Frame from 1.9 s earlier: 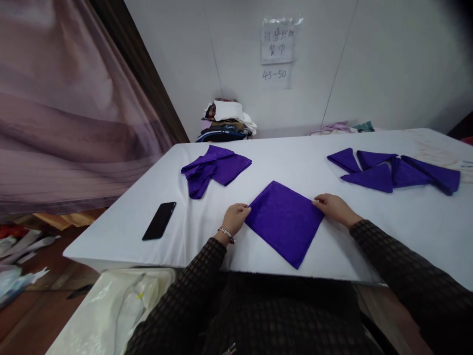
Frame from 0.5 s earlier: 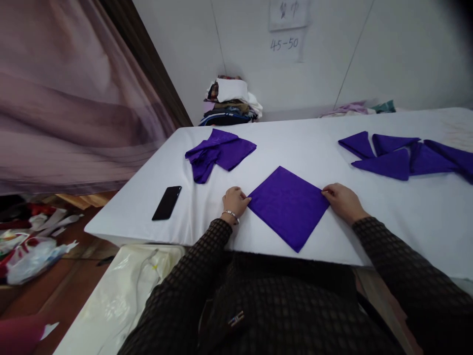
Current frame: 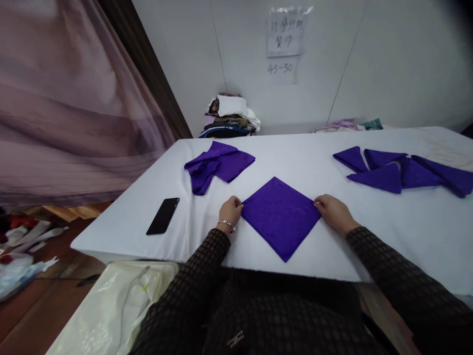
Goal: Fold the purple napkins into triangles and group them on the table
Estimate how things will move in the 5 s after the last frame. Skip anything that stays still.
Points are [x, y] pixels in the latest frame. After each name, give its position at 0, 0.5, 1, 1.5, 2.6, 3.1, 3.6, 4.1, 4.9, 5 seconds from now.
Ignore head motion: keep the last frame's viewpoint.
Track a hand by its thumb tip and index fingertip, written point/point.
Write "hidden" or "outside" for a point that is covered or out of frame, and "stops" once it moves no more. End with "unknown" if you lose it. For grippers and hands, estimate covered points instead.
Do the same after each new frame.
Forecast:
purple napkin: [280, 215] [279, 218] [278, 217] [280, 215] [279, 205] [275, 202] [274, 197] stops
left hand: [241, 206]/[240, 204] [241, 207]/[241, 202] [240, 207]/[241, 204] [240, 206]/[242, 200] [273, 244]/[276, 223] [270, 207]/[267, 211] [254, 201]/[251, 191] [248, 204]/[247, 192] [243, 205]/[245, 196] [243, 204]/[245, 196]
right hand: [316, 203]/[314, 202] [264, 196]/[265, 184] [273, 192]/[273, 180] [304, 257]/[289, 235] [292, 224]/[285, 224] [283, 201]/[280, 191] [283, 189]/[281, 183] [284, 188]/[282, 181] stops

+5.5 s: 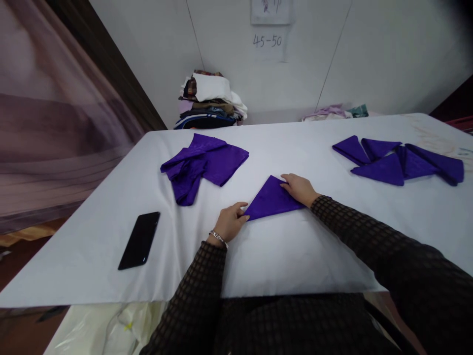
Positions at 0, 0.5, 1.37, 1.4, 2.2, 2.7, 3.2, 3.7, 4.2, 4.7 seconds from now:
purple napkin: [273, 200] [275, 200] [274, 200] [274, 199] [284, 198] [298, 193] [290, 194] [289, 194] stops
left hand: [247, 216]/[249, 206] [244, 227]/[241, 218] [242, 220]/[243, 224] [242, 220]/[243, 224] [275, 199]/[278, 189] [279, 195]/[278, 181] [281, 193]/[276, 181] unknown
right hand: [282, 184]/[280, 178] [281, 184]/[281, 177] [280, 184]/[281, 178] [280, 184]/[281, 177] [281, 183]/[282, 175] [271, 193]/[269, 178] [335, 197]/[334, 182] [325, 199]/[322, 197] [330, 196]/[326, 199] [286, 210]/[283, 192]

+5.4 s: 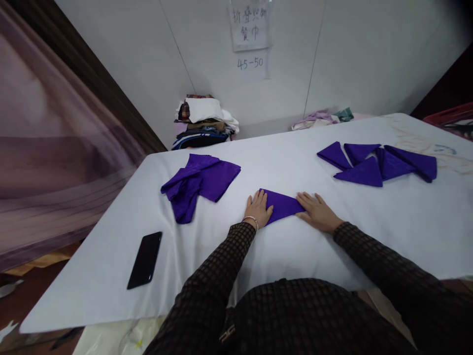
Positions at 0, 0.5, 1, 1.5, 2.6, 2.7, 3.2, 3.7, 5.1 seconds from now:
left hand: [272, 206]/[267, 194] [267, 203]/[266, 194] [268, 216]/[265, 205] [268, 226]/[266, 210] [263, 207]/[263, 212] [263, 207]/[263, 212] [263, 207]/[263, 212] [263, 208]/[260, 212] [260, 207]/[260, 210]
right hand: [296, 214]/[293, 198] [273, 224]/[265, 213] [297, 214]/[286, 213] [298, 246]/[283, 240] [287, 188]/[288, 190] [286, 186]/[288, 189] [286, 182]/[291, 186] [289, 183]/[290, 181] [286, 179]/[287, 178]

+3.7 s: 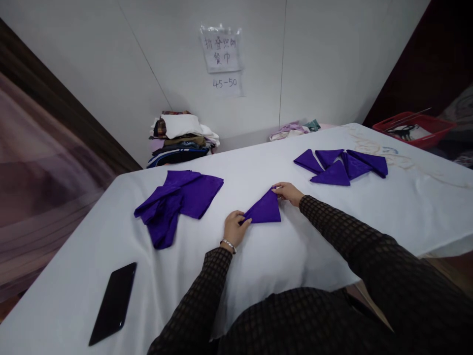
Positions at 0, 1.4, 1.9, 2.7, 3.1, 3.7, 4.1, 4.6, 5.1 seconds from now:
purple napkin: [267, 210] [266, 207] [266, 207] [266, 208] [263, 221] stops
left hand: [249, 219]/[247, 224] [246, 218]/[246, 221] [245, 217]/[245, 221] [244, 216]/[244, 222] [236, 221]/[235, 229] [232, 224]/[234, 229] [228, 235]/[235, 233] [228, 235]/[234, 234] [277, 238]/[271, 219]
right hand: [272, 191]/[272, 189] [269, 187]/[270, 187] [270, 187]/[270, 187] [271, 188]/[270, 189] [278, 203]/[277, 203] stops

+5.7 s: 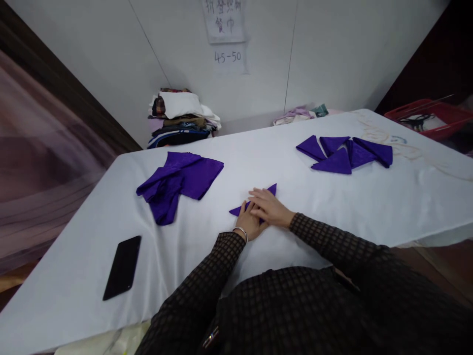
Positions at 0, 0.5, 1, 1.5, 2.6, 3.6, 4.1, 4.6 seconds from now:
left hand: [271, 222]/[268, 203] [272, 222]/[267, 203] [273, 223]/[269, 202] [257, 224]/[250, 205] [229, 216]/[234, 215] [228, 216]/[233, 215] [266, 229]/[256, 209] [256, 230]/[242, 214]
right hand: [256, 206]/[250, 195] [262, 201]/[257, 190] [257, 208]/[252, 192] [255, 216]/[254, 199] [258, 223]/[255, 200] [257, 224]/[254, 201] unknown

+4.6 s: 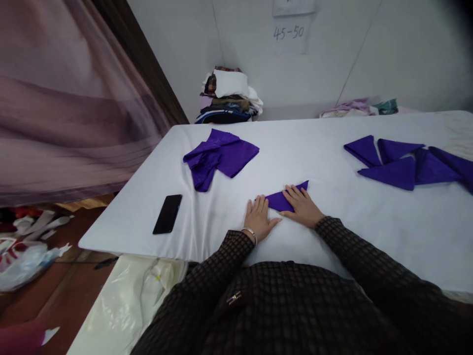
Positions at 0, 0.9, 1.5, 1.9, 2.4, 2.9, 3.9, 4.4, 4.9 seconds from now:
purple napkin: [282, 200] [286, 200] [286, 200] [286, 199] [286, 200] [284, 202] [286, 201] [287, 192] [281, 188]
left hand: [278, 219]/[267, 200] [293, 218]/[281, 197] [294, 219]/[281, 197] unknown

